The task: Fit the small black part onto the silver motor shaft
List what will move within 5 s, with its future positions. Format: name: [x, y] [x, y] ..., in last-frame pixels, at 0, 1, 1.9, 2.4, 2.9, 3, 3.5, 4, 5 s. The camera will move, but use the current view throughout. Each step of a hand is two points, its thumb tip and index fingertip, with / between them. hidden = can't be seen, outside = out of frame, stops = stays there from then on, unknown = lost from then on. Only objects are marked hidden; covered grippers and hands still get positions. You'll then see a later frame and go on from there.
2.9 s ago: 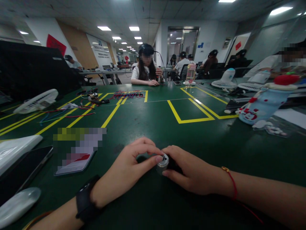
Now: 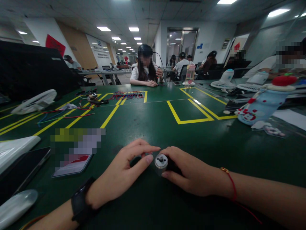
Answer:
small black ring-shaped part: [161, 158] [161, 158] [162, 158] [151, 169] [150, 171] [150, 171] [150, 171] [150, 171] [161, 156]
left hand: [151, 155]/[161, 152] [146, 148]/[145, 153] [160, 158]/[165, 159] [150, 171]/[153, 171] [148, 160]/[153, 160] [144, 151]/[149, 151] [139, 148]/[143, 148] [139, 152]/[145, 155] [159, 159]/[166, 158]

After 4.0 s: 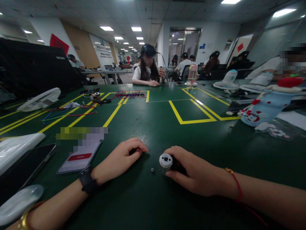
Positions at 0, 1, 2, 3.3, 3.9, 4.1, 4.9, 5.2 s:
small black ring-shaped part: [153, 170] [164, 156] [164, 158] [160, 151] [154, 170] [154, 170] [152, 170] [166, 159]
left hand: [142, 151]/[148, 154] [162, 158]/[169, 157] [138, 136]/[139, 143] [158, 152]/[161, 154] [153, 170]/[156, 172] [152, 170]/[156, 172] [151, 173]/[156, 170] [148, 158]/[152, 157]

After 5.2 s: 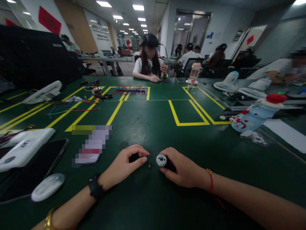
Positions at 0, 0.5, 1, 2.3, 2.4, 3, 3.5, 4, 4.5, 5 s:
small black ring-shaped part: [150, 165] [150, 165] [150, 165] [150, 165] [150, 165] [150, 165] [150, 165] [158, 157] [151, 167] [150, 166]
left hand: [147, 158]/[151, 157] [132, 147]/[136, 146] [146, 170]/[149, 164] [157, 164]/[166, 154] [152, 162]/[159, 153] [134, 146]/[130, 162] [152, 158]/[156, 150] [154, 156]/[159, 156] [148, 167]/[154, 165] [140, 155]/[146, 154]

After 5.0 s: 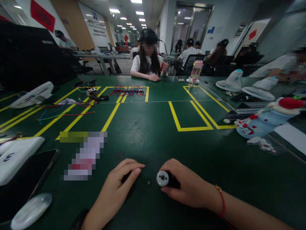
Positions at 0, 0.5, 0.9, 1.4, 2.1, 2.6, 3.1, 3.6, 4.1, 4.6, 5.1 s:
small black ring-shaped part: [149, 183] [149, 183] [149, 183] [151, 173] [163, 177] [163, 177] [163, 177] [163, 177] [150, 173] [153, 180] [152, 181]
left hand: [138, 169]/[145, 168] [142, 171]/[141, 184] [141, 186]/[145, 182] [149, 175]/[152, 174] [155, 180]/[163, 170] [137, 157]/[138, 162] [138, 158]/[139, 163] [156, 178]/[160, 171] [149, 174]/[154, 172] [151, 180]/[156, 180] [144, 168]/[148, 167]

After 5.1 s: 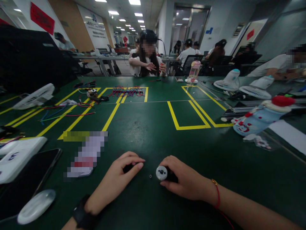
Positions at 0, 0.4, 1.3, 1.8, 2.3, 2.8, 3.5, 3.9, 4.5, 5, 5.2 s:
small black ring-shaped part: [151, 176] [151, 176] [157, 167] [161, 171] [161, 171] [161, 171] [162, 171] [153, 168] [149, 177] stops
left hand: [143, 164]/[147, 163] [137, 162]/[139, 162] [154, 168]/[159, 165] [157, 176]/[166, 168] [140, 158]/[143, 159] [137, 154]/[139, 154] [161, 172]/[166, 170] [151, 170]/[156, 167] [148, 177]/[153, 174] [139, 162]/[144, 162] [138, 161]/[143, 160]

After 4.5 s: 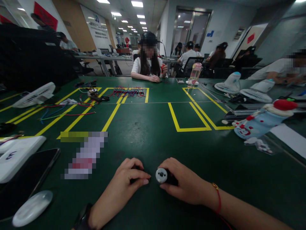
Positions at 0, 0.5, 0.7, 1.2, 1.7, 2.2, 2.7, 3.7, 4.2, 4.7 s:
small black ring-shaped part: [149, 180] [148, 180] [148, 180] [148, 180] [150, 177] [161, 173] [163, 174] [163, 174] [163, 174] [160, 170]
left hand: [147, 179]/[153, 177] [139, 164]/[144, 164] [138, 163]/[143, 162] [143, 182]/[146, 178] [148, 178]/[152, 178] [160, 174]/[166, 174] [151, 175]/[157, 173] [143, 163]/[144, 167] [158, 178]/[163, 170] [157, 171]/[163, 172]

